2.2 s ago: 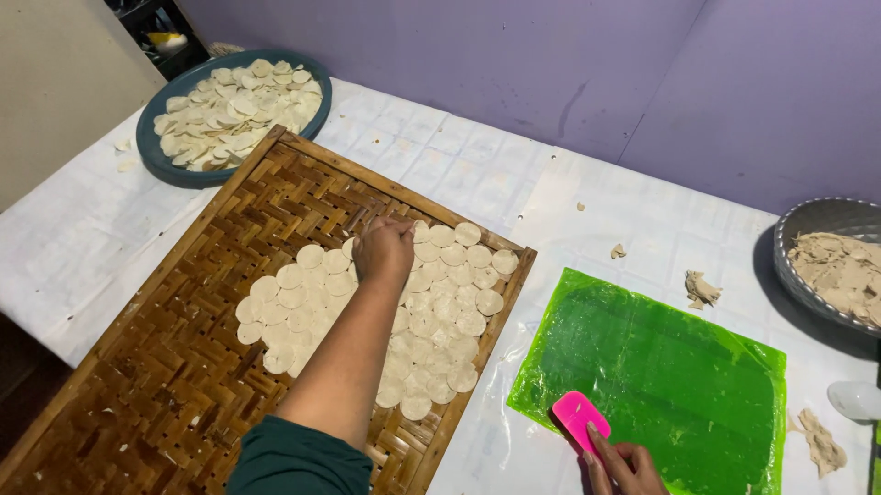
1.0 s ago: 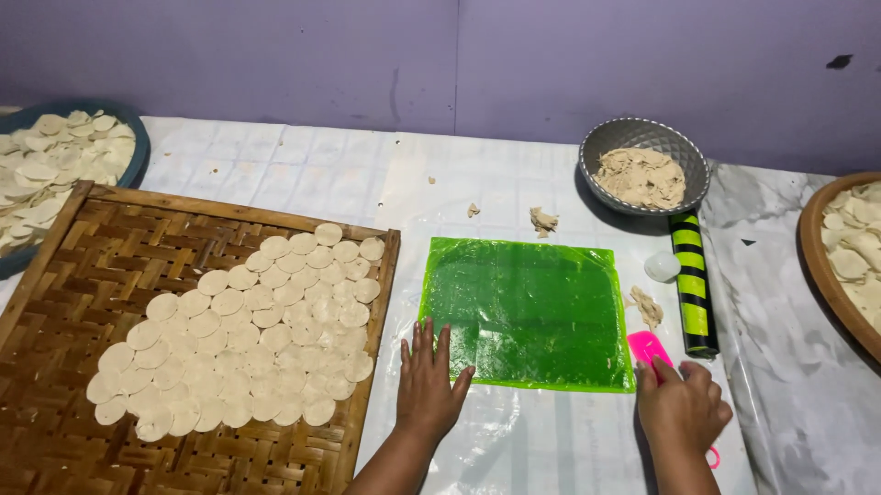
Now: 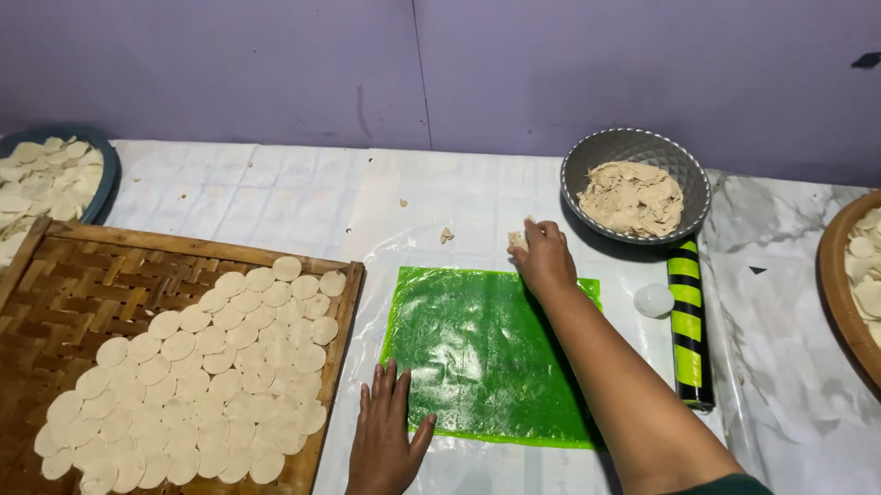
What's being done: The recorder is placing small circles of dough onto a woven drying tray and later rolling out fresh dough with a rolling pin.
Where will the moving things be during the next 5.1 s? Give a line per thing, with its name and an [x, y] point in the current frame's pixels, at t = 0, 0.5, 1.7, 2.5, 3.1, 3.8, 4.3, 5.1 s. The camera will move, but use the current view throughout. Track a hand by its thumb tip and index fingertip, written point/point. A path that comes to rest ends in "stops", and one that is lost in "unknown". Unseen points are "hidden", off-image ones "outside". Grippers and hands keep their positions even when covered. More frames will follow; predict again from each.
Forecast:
pink spatula: [628, 417] [628, 417] [660, 406] [628, 215] [610, 225] [628, 229] [538, 308] [650, 430]
large portion of dough: hidden hidden hidden hidden hidden [593, 217] [511, 329] [531, 326]
small dough scrap: [519, 241] [506, 306] hidden hidden hidden [513, 349] hidden hidden
left hand: [431, 415]/[402, 367] [431, 410]/[399, 366] [546, 329]/[530, 293] [596, 232]/[575, 205] [595, 240]/[569, 204] [558, 245]/[547, 220] [500, 304]/[491, 288] [551, 326]/[521, 278]
right hand: [513, 249]/[526, 223] [513, 308]/[508, 302] [662, 425]/[665, 390] [637, 231]/[627, 216] [605, 228]/[616, 244] [606, 201]/[616, 233] [540, 323]/[543, 325] [671, 352]/[715, 332]

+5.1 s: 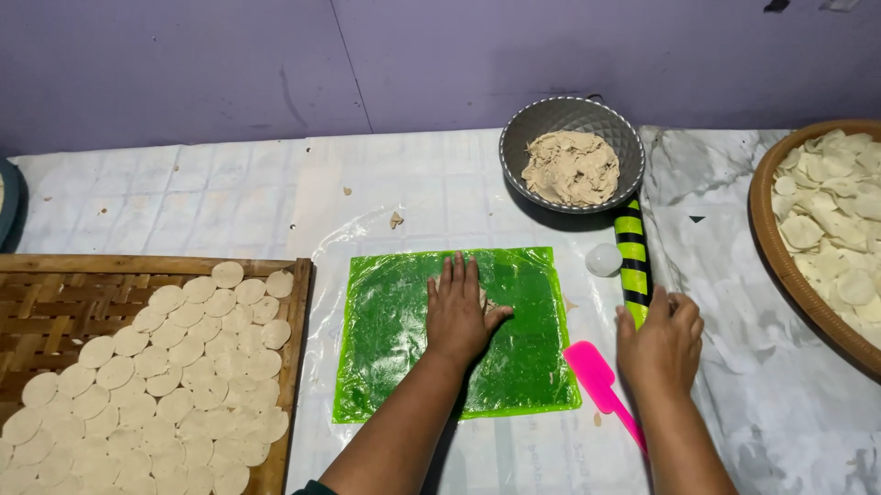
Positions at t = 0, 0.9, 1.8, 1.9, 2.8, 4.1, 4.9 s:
green and black striped rolling pin: [635, 275] [454, 295] [449, 335] [448, 336] [445, 267] [438, 328] [437, 280]
large portion of dough: [483, 302] [462, 295] [459, 310] [459, 310] [455, 305] [451, 302] [452, 316]
left hand: [503, 300]/[470, 255] [422, 256]/[413, 224] [412, 316]/[398, 283] [410, 313]/[397, 281] [407, 218]/[386, 195] [403, 302]/[392, 273] [401, 243]/[383, 211]
right hand: [619, 312]/[657, 288] [488, 278]/[502, 265] [486, 333]/[513, 289] [486, 327]/[514, 282] [468, 220]/[486, 194] [472, 303]/[488, 262] [457, 240]/[471, 201]

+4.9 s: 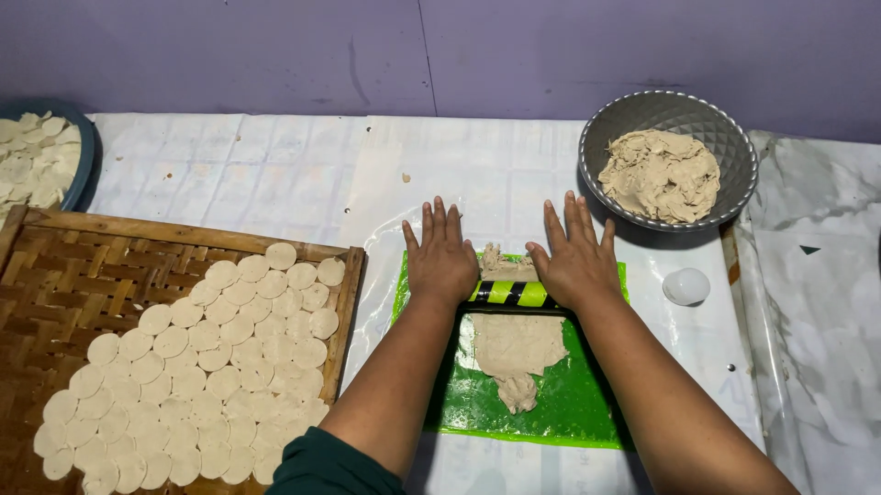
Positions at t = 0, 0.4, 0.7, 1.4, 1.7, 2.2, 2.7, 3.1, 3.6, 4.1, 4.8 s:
green and black striped rolling pin: [509, 296] [510, 325] [512, 358] [512, 309] [514, 296] [512, 329] [518, 340] [580, 305] [584, 318] [511, 371] [511, 329]
large portion of dough: [513, 327] [515, 307] [519, 323] [517, 339] [521, 335] [516, 324] [522, 316] [520, 330] [519, 320] [521, 303] [520, 296]
left hand: [466, 243]/[450, 205] [468, 294]/[462, 260] [468, 350]/[456, 310] [475, 263]/[461, 228] [478, 241]/[460, 202] [473, 307]/[463, 270] [502, 418]/[491, 365] [526, 424]/[528, 395] [499, 346]/[501, 329] [467, 335]/[463, 304] [474, 263]/[460, 232]
right hand: [529, 245]/[549, 202] [538, 300]/[557, 261] [536, 362]/[572, 311] [532, 274]/[546, 231] [531, 246]/[549, 206] [531, 314]/[555, 269] [556, 372]/[562, 329] [606, 369]/[630, 331] [614, 381]/[637, 341] [544, 394]/[556, 341] [544, 293]/[554, 255]

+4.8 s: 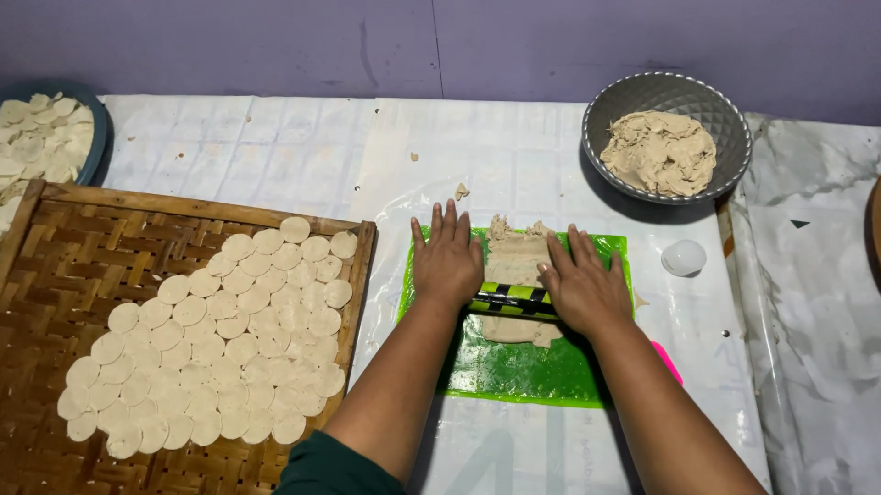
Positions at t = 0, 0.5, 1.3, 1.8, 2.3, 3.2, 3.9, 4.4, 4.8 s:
green and black striped rolling pin: [512, 302] [518, 299] [513, 354] [512, 332] [514, 303] [511, 363] [514, 340] [512, 292] [512, 279]
large portion of dough: [519, 275] [526, 281] [520, 297] [514, 298] [519, 314] [522, 308] [518, 305] [516, 323] [518, 321]
left hand: [476, 240]/[463, 213] [481, 229]/[462, 199] [469, 330]/[461, 297] [467, 288]/[459, 257] [476, 236]/[458, 205] [468, 356]/[458, 318] [468, 345]/[462, 306] [471, 248]/[456, 218] [471, 230]/[454, 198]
right hand: [543, 268]/[552, 234] [546, 243]/[571, 213] [542, 347]/[574, 303] [540, 307]/[556, 265] [542, 250]/[570, 217] [543, 376]/[583, 327] [550, 366]/[574, 317] [546, 257]/[557, 227] [542, 232]/[562, 206]

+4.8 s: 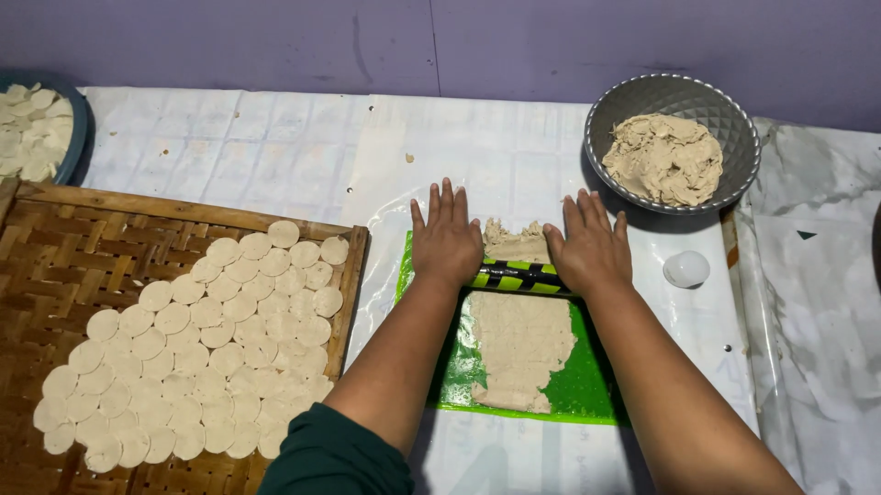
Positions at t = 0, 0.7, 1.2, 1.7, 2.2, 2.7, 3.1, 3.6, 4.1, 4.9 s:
green and black striped rolling pin: [516, 276] [511, 345] [511, 305] [514, 278] [513, 319] [518, 326] [510, 352] [507, 390] [518, 327] [507, 390]
left hand: [473, 224]/[456, 189] [460, 357]/[448, 315] [472, 280]/[458, 248] [471, 239]/[458, 204] [469, 313]/[457, 278] [476, 276]/[458, 235] [461, 323]/[454, 286] [461, 388]/[455, 341] [474, 283]/[461, 247] [460, 413]/[450, 362]
right hand: [548, 227]/[570, 200] [544, 370]/[580, 320] [542, 284]/[572, 245] [541, 238]/[564, 203] [542, 324]/[577, 283] [551, 276]/[576, 241] [547, 323]/[570, 286] [543, 403]/[585, 352] [548, 283]/[569, 246] [554, 416]/[557, 368]

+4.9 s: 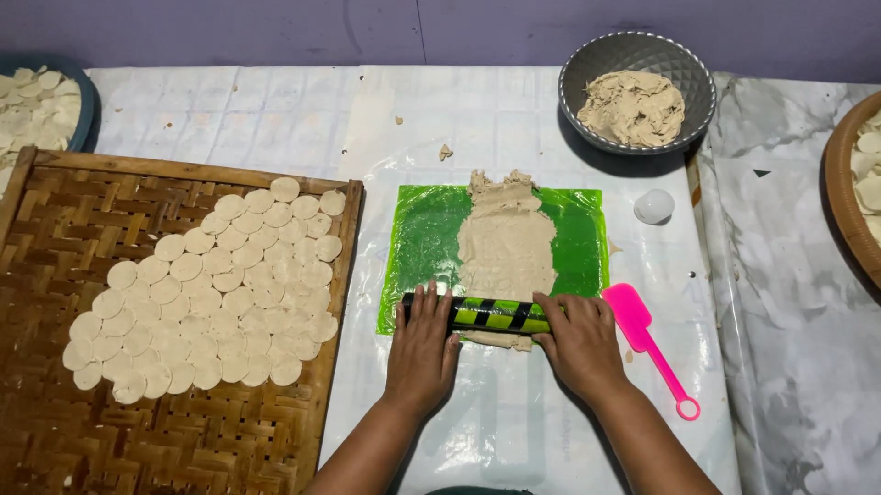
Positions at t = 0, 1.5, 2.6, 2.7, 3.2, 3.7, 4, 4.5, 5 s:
green and black striped rolling pin: [496, 315] [498, 336] [492, 332] [491, 323] [499, 296] [492, 331] [490, 320] [496, 296] [491, 331]
left hand: [456, 335]/[445, 291] [454, 314]/[446, 291] [449, 314]/[438, 280] [451, 293]/[441, 261] [456, 248]/[437, 216] [452, 318]/[439, 283] [452, 294]/[438, 262] [457, 254]/[438, 218] [450, 345]/[451, 306]
right hand: [538, 338]/[539, 296] [524, 344]/[548, 305] [519, 333]/[545, 292] [520, 310]/[543, 271] [519, 253]/[540, 218] [517, 328]/[540, 284] [517, 299]/[531, 264] [515, 251]/[533, 216] [534, 353]/[530, 308]

